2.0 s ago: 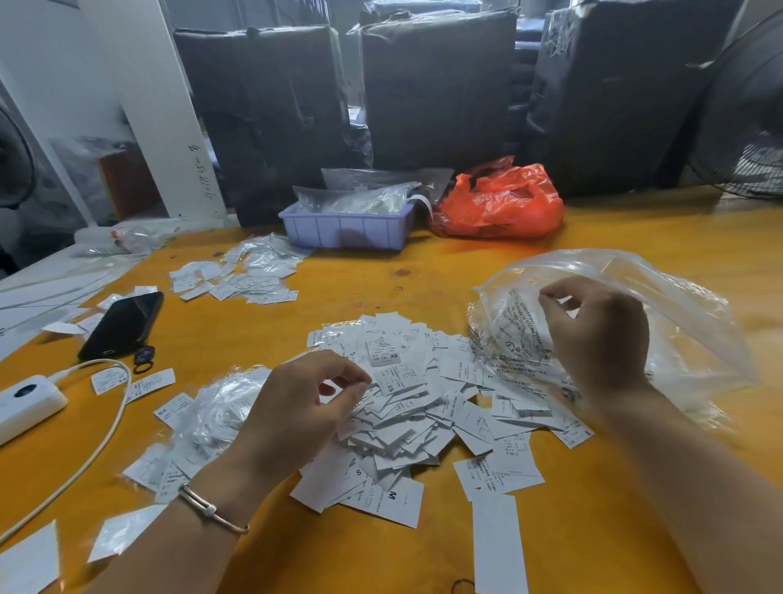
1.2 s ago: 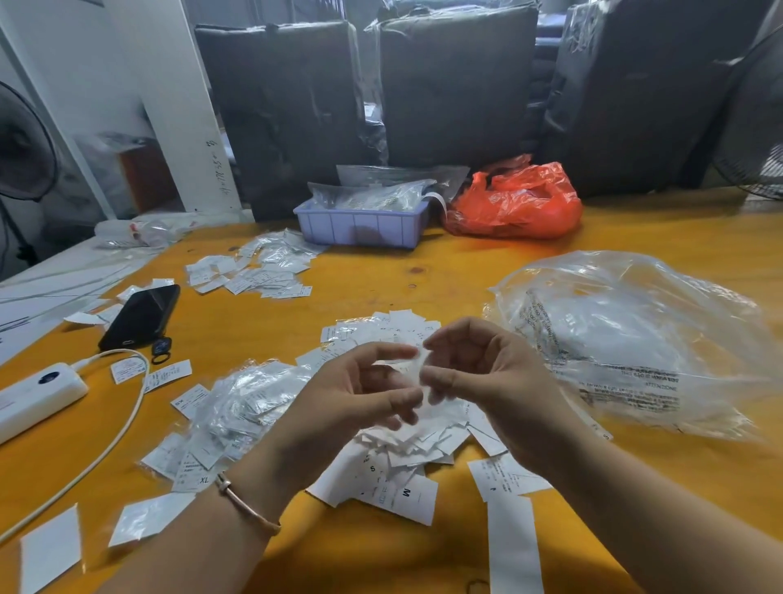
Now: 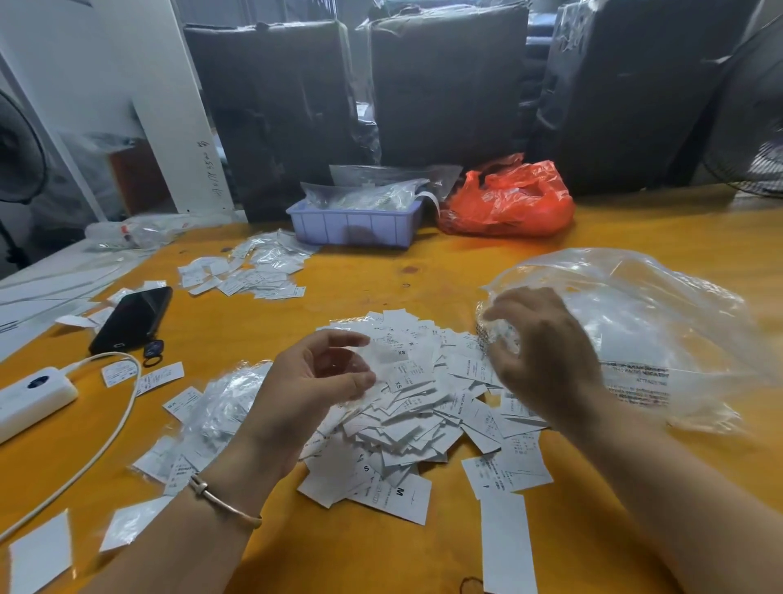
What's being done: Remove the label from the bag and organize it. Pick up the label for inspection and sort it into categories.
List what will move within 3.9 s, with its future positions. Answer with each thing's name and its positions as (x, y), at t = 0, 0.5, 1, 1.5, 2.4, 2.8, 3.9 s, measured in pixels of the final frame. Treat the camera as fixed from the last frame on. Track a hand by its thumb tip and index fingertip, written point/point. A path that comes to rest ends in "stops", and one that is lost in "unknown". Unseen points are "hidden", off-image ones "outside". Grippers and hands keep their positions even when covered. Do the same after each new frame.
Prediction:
small clear plastic pouch: (383, 361) (397, 375) (369, 353) (365, 350) (380, 349) (402, 373) (416, 385)
small white printed label: hidden hidden hidden (405, 382) (424, 386) (437, 406) (439, 340)
left hand: (371, 379)/(369, 342) (399, 397)/(373, 371) (362, 361)/(359, 369) (367, 370)/(363, 363) (380, 365)/(369, 365) (403, 382)/(402, 378) (406, 384)/(408, 380)
right hand: (499, 342)/(489, 320) (405, 380)/(410, 391) (413, 378)/(402, 344) (400, 389)/(399, 352) (412, 363)/(406, 366) (404, 379)/(412, 390) (441, 333)/(454, 280)

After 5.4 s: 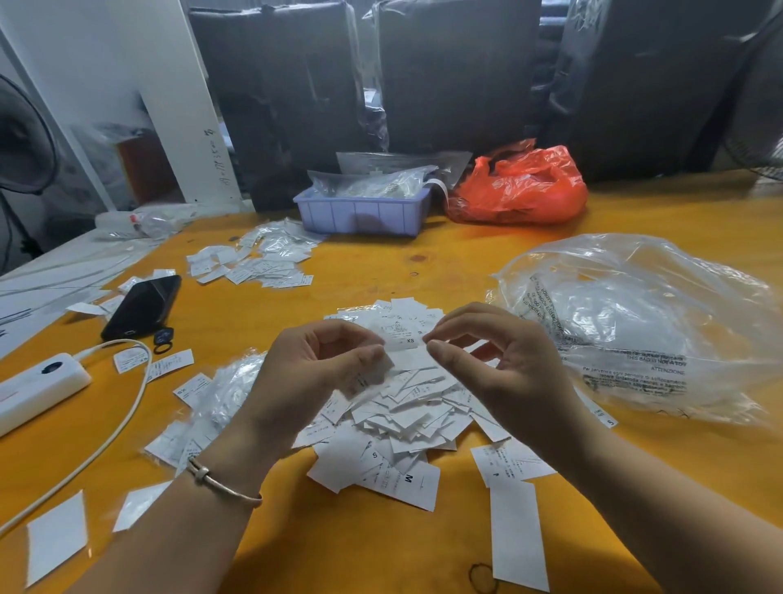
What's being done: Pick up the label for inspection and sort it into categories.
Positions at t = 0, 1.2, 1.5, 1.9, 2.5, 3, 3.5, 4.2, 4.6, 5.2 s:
small clear plastic pouch: hidden hidden (536, 296) (417, 347) (367, 336) (371, 341) (391, 346) (400, 357) (407, 365) (409, 362)
small white printed label: hidden hidden hidden hidden hidden hidden hidden (457, 334) (440, 331) (438, 335)
left hand: (381, 350)/(383, 347) (360, 352)/(362, 337) (388, 369)/(395, 361) (423, 372)/(410, 316) (368, 337)/(362, 349) (372, 357)/(361, 350) (385, 357)/(378, 325) (391, 379)/(392, 345) (402, 382)/(406, 349) (411, 366)/(396, 361)
right hand: (430, 344)/(425, 346) (575, 309)/(576, 321) (545, 275)/(542, 271) (436, 349)/(419, 333) (407, 379)/(395, 327) (413, 356)/(405, 307) (425, 358)/(418, 351) (463, 335)/(440, 323) (454, 341)/(448, 284) (410, 375)/(408, 352)

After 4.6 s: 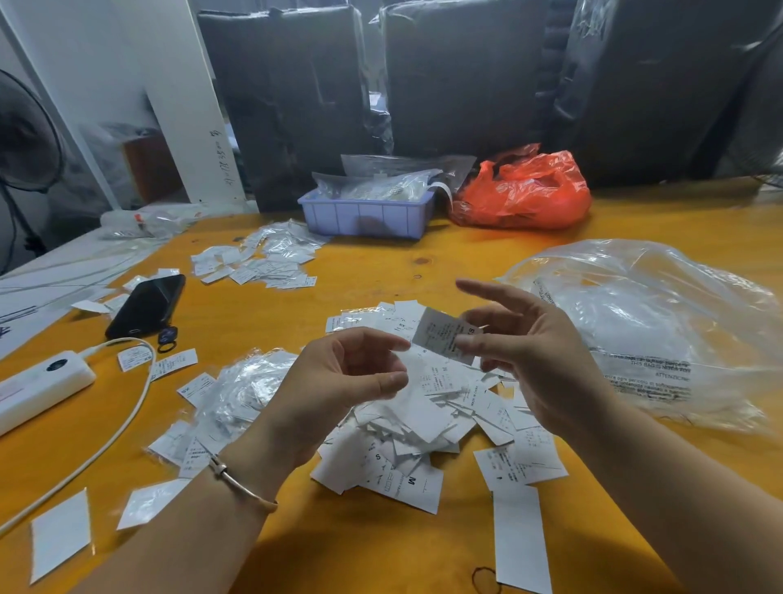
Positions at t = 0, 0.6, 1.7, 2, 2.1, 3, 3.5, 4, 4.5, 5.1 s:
small clear plastic pouch: (412, 367) (414, 365) (431, 376) (431, 371) (431, 367) (420, 369) (425, 372) (425, 365) (423, 373) (423, 380)
small white printed label: (445, 334) (443, 338) (446, 321) (462, 318) (463, 342) (431, 339) (435, 342) (459, 306) (448, 343) (446, 359)
left hand: (406, 384)/(411, 351) (417, 368)/(401, 363) (425, 382)/(426, 372) (416, 376)/(420, 369) (413, 372)/(417, 368) (420, 376)/(407, 374) (416, 379)/(418, 365) (416, 378)/(418, 364) (415, 377)/(416, 363) (418, 379)/(422, 370)
right hand: (458, 344)/(453, 287) (415, 377)/(413, 354) (445, 337)/(456, 257) (470, 316)/(453, 271) (445, 333)/(433, 309) (426, 358)/(420, 362) (430, 361)/(427, 361) (468, 319)/(475, 244) (458, 336)/(433, 306) (457, 357)/(424, 318)

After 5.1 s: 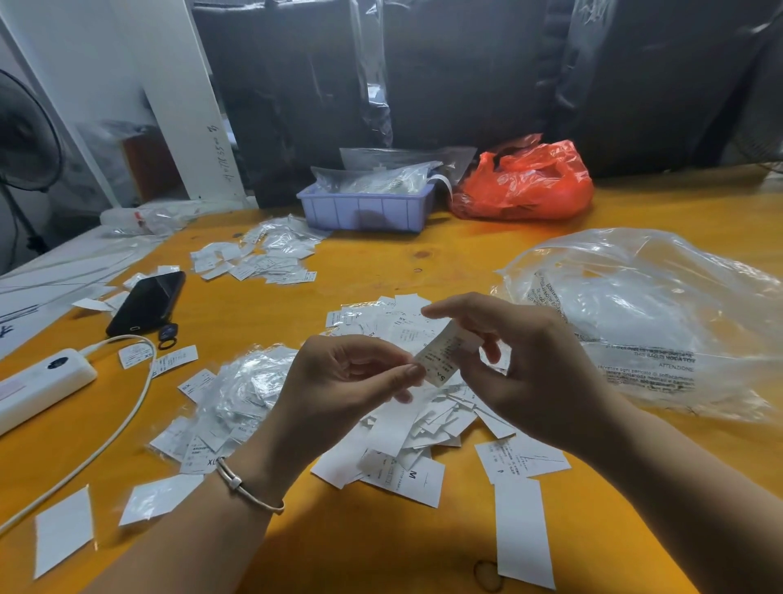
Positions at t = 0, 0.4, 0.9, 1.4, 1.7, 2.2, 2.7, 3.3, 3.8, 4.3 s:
small clear plastic pouch: (422, 374) (421, 370) (412, 380) (404, 381) (421, 390) (433, 399) (308, 363) (293, 379) hidden hidden
small white printed label: (445, 352) (435, 342) (412, 383) (404, 382) (421, 394) (433, 402) (308, 364) hidden hidden hidden
left hand: (417, 372)/(421, 364) (413, 358)/(423, 363) (415, 354)/(426, 361) (415, 347)/(421, 357) (418, 372)/(424, 351) (418, 383)/(423, 361) (300, 333)/(302, 339) (276, 349)/(274, 336) (366, 347)/(371, 343) (373, 354)/(379, 349)
right hand: (457, 350)/(423, 311) (450, 329)/(444, 303) (427, 352)/(422, 351) (424, 360)/(431, 367) (430, 352)/(433, 366) (425, 348)/(432, 369) (564, 300)/(561, 307) (606, 330)/(600, 328) (598, 319)/(597, 293) (597, 317)/(592, 314)

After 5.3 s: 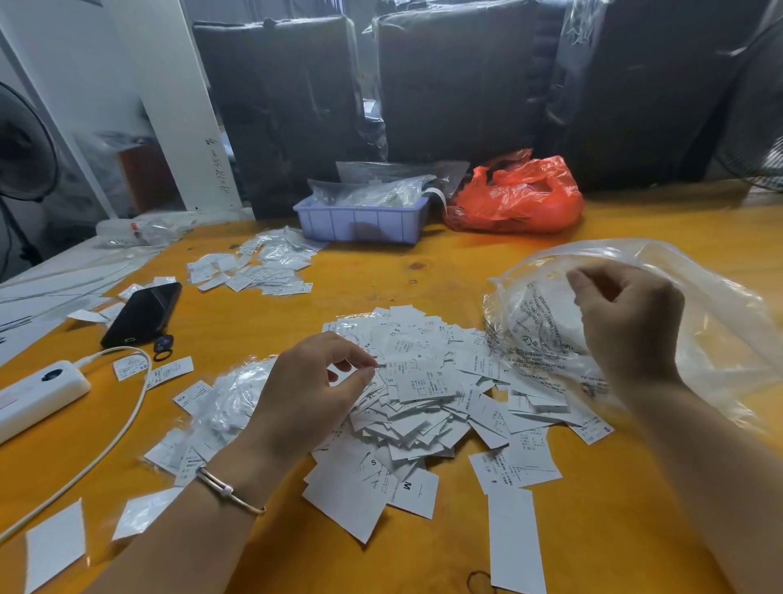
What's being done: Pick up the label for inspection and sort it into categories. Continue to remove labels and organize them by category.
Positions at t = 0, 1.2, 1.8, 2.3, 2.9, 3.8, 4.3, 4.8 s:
small clear plastic pouch: (566, 300) (418, 392) (386, 350) (392, 355) (407, 363) (415, 363) (424, 379) (420, 389)
small white printed label: hidden hidden (450, 380) (455, 353) (438, 350) (461, 336) (459, 339) (442, 380)
left hand: (373, 368)/(379, 365) (412, 400)/(414, 400) (378, 355)/(380, 352) (386, 365)/(389, 337) (409, 387)/(400, 370) (411, 386)/(407, 359) (420, 400)/(417, 372) (423, 400)/(419, 382)
right hand: (572, 271)/(567, 276) (419, 374)/(412, 345) (426, 385)/(420, 374) (470, 338)/(450, 330) (438, 342)/(432, 327) (454, 325)/(443, 290) (453, 325)/(440, 310) (434, 366)/(422, 355)

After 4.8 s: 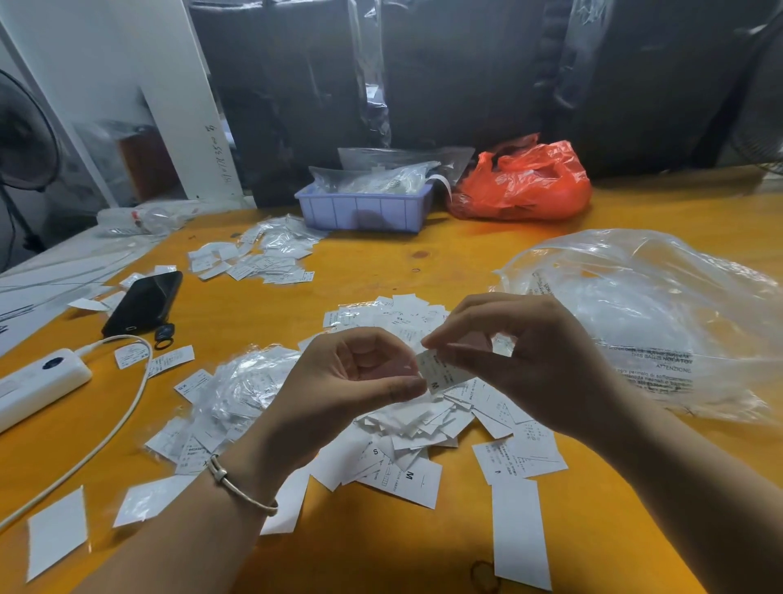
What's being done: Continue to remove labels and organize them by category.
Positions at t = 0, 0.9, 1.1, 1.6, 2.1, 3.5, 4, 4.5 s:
small clear plastic pouch: (423, 377) (402, 370) (400, 362) (386, 373) (297, 378) hidden hidden hidden
small white printed label: (445, 369) (403, 368) (401, 359) (386, 374) hidden hidden hidden hidden
left hand: (426, 389)/(422, 371) (416, 367)/(418, 365) (409, 359)/(411, 357) (402, 353)/(405, 357) (292, 357)/(288, 358) (386, 366)/(392, 353) (390, 371)/(397, 356) (403, 372)/(406, 357)
right hand: (437, 354)/(425, 343) (424, 354)/(413, 349) (431, 338)/(422, 311) (405, 368)/(395, 325) (577, 291)/(580, 294) (602, 314)/(599, 317) (594, 288)/(587, 297) (517, 286)/(538, 294)

